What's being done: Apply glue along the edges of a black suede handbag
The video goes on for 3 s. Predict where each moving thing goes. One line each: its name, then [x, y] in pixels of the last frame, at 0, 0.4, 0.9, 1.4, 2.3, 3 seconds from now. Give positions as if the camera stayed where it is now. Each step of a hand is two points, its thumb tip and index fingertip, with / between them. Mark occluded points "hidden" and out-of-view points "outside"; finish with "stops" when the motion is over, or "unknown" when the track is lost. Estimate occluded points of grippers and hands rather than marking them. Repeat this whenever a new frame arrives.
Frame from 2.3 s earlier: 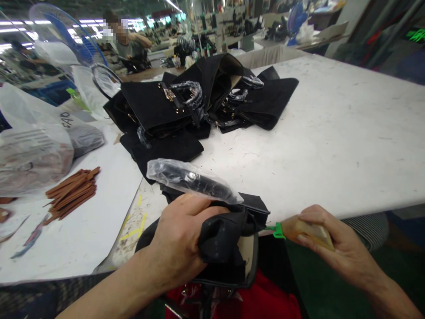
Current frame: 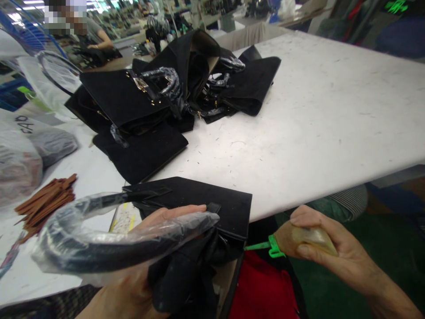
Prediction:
black suede handbag with plastic-wrapped handle: [187, 246] [188, 249] [190, 252] [193, 251] [186, 264] hidden
glue bottle with green nozzle: [301, 242] [293, 241] [296, 246] [297, 246] [317, 269] [325, 258]
left hand: [192, 257]/[209, 228] [189, 258]/[209, 227] [197, 258]/[214, 229] [198, 260]/[213, 227] [197, 268]/[214, 243] unknown
right hand: [301, 243]/[298, 227] [295, 244]/[292, 228] [294, 251]/[290, 235] [295, 251]/[291, 235] [309, 268]/[301, 241] [315, 259]/[307, 231]

